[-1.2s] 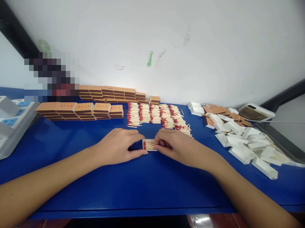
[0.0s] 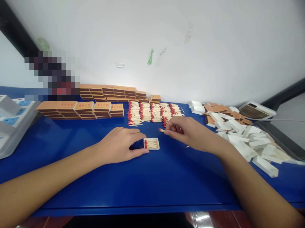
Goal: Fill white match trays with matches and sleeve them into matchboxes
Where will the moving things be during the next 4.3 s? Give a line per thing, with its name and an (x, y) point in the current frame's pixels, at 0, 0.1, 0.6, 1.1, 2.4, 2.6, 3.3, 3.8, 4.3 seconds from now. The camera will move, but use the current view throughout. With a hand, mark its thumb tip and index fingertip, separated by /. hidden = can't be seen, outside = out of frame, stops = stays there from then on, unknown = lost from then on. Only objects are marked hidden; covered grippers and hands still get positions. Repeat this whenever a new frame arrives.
small bunch of red-tipped matches: (163, 131) (158, 137) (152, 146) (151, 144) hidden hidden hidden hidden hidden
red-tipped match: hidden hidden hidden hidden (189, 146) (189, 146) (188, 146) (164, 140) hidden
right hand: (164, 132)/(169, 135) (160, 137)/(163, 139) (153, 144)/(158, 146) (155, 142)/(159, 145) (168, 129)/(170, 132) (179, 125)/(182, 128) (190, 147)/(194, 148) (169, 142)/(171, 144) (178, 144)/(182, 146)

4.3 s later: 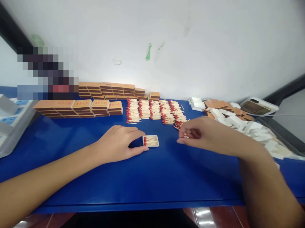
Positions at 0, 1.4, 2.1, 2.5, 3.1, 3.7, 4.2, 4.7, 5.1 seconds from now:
red-tipped match: hidden hidden hidden hidden (188, 141) (183, 140) (153, 142) hidden hidden
right hand: (177, 141)/(181, 143) (185, 141)/(190, 142) (185, 141)/(187, 143) (194, 146)/(197, 143) (193, 145)/(194, 147) (185, 142)/(188, 144) (161, 137)/(159, 139) (160, 141)/(159, 143) (177, 145)/(185, 146)

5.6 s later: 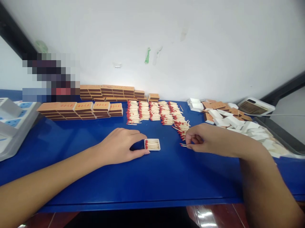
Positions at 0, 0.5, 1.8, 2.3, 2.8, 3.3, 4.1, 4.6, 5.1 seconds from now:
small bunch of red-tipped matches: hidden hidden (186, 138) (188, 141) (190, 140) (188, 140) (185, 143) (161, 140) (153, 145)
right hand: (190, 148)/(193, 150) (187, 146)/(192, 148) (187, 130)/(190, 132) (188, 142)/(192, 143) (196, 141)/(199, 143) (193, 142)/(195, 143) (190, 146)/(192, 147) (163, 144)/(166, 145) (157, 145)/(157, 145)

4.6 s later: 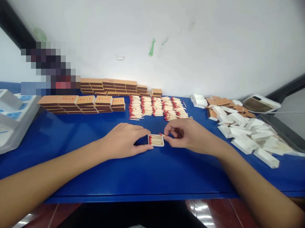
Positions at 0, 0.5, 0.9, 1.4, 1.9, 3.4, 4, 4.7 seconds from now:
small bunch of red-tipped matches: (164, 136) (156, 140) (156, 140) (156, 140) hidden hidden hidden hidden
right hand: (166, 139)/(169, 140) (160, 140)/(160, 140) (160, 137)/(159, 140) (161, 140)/(162, 142) (163, 138)/(165, 140) (160, 141)/(164, 143) (160, 142)/(163, 144) (162, 140)/(164, 142)

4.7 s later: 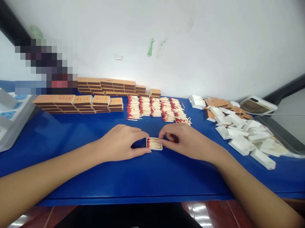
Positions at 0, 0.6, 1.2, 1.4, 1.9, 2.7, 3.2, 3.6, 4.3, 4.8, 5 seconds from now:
small bunch of red-tipped matches: hidden (187, 135) (165, 139) (157, 140) (149, 142) (150, 143) (152, 141) (152, 142) hidden hidden hidden
right hand: (159, 141)/(162, 143) (189, 136)/(191, 137) (170, 143)/(174, 143) (161, 142)/(163, 143) (152, 143)/(157, 144) (152, 144)/(156, 145) (158, 141)/(160, 144) (152, 142)/(154, 143) (162, 136)/(163, 137) (185, 135)/(187, 134) (184, 135)/(186, 135)

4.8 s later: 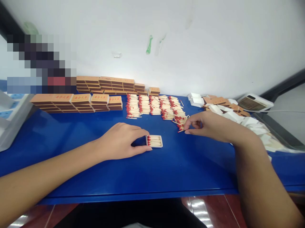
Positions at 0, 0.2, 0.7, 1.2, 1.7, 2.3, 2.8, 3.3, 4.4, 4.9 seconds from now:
white match tray: (155, 141) (154, 142) (154, 142) (154, 141) (155, 141) (155, 141) (154, 141) (154, 141) (153, 140) (149, 134)
red-tipped match: (183, 131) (182, 131) (171, 133) hidden hidden hidden hidden hidden hidden hidden
red-tipped match: hidden hidden hidden hidden (185, 129) (168, 128) (154, 140) hidden hidden hidden
left hand: (150, 147)/(148, 139) (150, 147)/(148, 139) (150, 147)/(148, 140) (149, 147)/(148, 140) (149, 147)/(148, 138) (150, 147)/(148, 139) (150, 146)/(148, 138) (151, 146)/(146, 140) (150, 146)/(147, 139) (146, 139)/(144, 130)
right hand: (185, 133)/(186, 132) (183, 133)/(185, 133) (172, 134)/(176, 136) (168, 131)/(171, 133) (188, 130)/(189, 131) (174, 131)/(174, 133) (164, 140)/(163, 144) (156, 140)/(153, 142) (159, 137)/(160, 141) (156, 89)/(162, 91)

